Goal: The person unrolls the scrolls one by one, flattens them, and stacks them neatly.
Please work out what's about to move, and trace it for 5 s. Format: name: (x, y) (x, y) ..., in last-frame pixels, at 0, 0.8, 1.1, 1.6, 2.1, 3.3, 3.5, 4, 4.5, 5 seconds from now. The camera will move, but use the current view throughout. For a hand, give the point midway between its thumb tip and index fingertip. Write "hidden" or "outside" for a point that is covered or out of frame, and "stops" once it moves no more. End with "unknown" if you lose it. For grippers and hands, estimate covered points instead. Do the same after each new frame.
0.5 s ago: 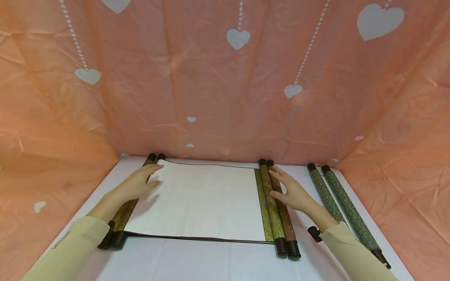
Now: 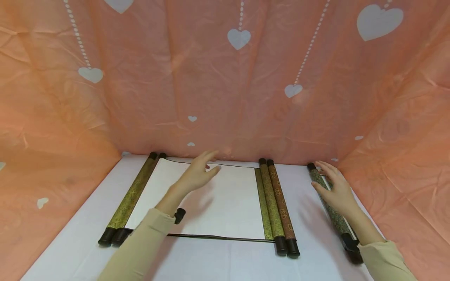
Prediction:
dark green patterned scroll: (335, 211) (335, 211) (335, 211) (340, 209) (335, 208) (310, 176) (293, 170) (237, 178) (225, 183) (228, 185)
left hand: (219, 159) (310, 192) (321, 203) (328, 214) (328, 216) (303, 184) (286, 179) (236, 175) (217, 175) (218, 176)
right hand: (311, 173) (349, 200) (347, 202) (345, 206) (340, 207) (315, 177) (298, 175) (242, 181) (233, 182) (233, 184)

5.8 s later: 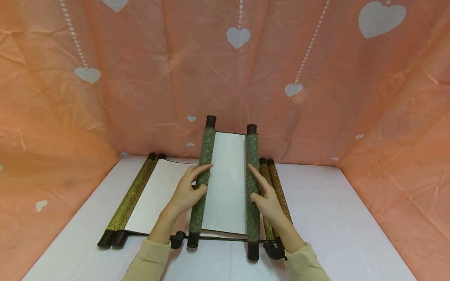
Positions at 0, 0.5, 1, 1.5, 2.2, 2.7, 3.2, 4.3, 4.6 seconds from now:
dark green patterned scroll: (227, 183) (226, 183) (225, 186) (224, 185) (223, 186) (222, 186) (220, 186) (213, 188) (211, 188)
left hand: (206, 175) (207, 176) (197, 174) (198, 176) (184, 174) (185, 174) (174, 172) (157, 172) (149, 172)
right hand: (248, 180) (245, 180) (254, 180) (250, 179) (263, 177) (259, 177) (268, 177) (270, 176) (272, 175)

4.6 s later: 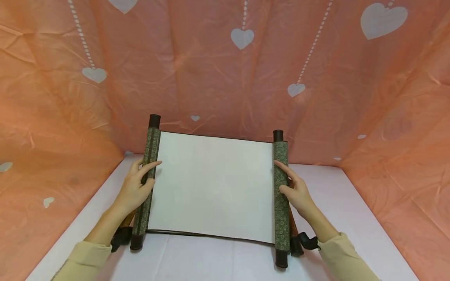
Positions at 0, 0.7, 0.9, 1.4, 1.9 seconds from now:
left hand: (154, 171) (148, 172) (146, 172) (148, 172) (141, 168)
right hand: (275, 175) (277, 172) (283, 172) (284, 171) (295, 169)

